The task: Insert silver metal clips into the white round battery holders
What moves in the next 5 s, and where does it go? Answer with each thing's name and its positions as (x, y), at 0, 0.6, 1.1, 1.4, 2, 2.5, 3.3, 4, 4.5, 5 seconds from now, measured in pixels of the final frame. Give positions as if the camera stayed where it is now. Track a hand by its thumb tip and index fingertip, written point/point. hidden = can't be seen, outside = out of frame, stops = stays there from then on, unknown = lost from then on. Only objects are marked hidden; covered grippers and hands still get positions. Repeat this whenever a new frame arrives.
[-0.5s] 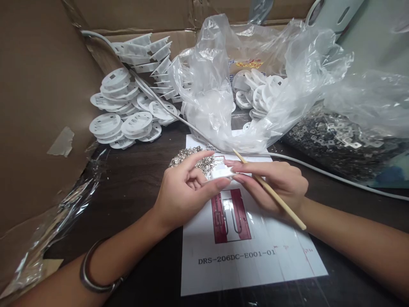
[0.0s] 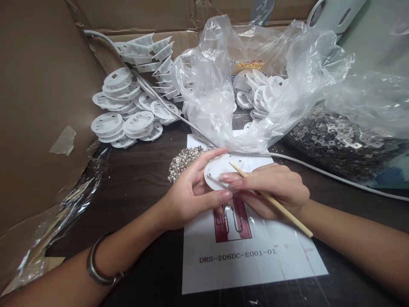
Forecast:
white round battery holder: (222, 172) (211, 167) (212, 168) (212, 169) (213, 173) (215, 177) (210, 169) (213, 172) (215, 166) (229, 176)
wooden stick: (271, 200) (289, 174) (242, 184) (244, 183) (244, 184) (244, 184) (245, 180) (243, 182) (252, 149) (269, 159)
left hand: (231, 196)/(229, 149) (227, 186)/(215, 145) (229, 189)/(217, 150) (232, 193)/(217, 151) (232, 196)/(226, 154) (230, 194)/(230, 162) (229, 189)/(217, 150) (226, 189)/(224, 156) (221, 185)/(220, 145) (226, 192)/(217, 141)
right hand: (234, 192)/(229, 185) (259, 169)/(257, 173) (248, 186)/(239, 177) (247, 184)/(241, 177) (249, 185)/(242, 182) (247, 189)/(244, 190) (249, 182)/(247, 194) (243, 185)/(251, 197) (251, 160)/(245, 164) (248, 162)/(239, 170)

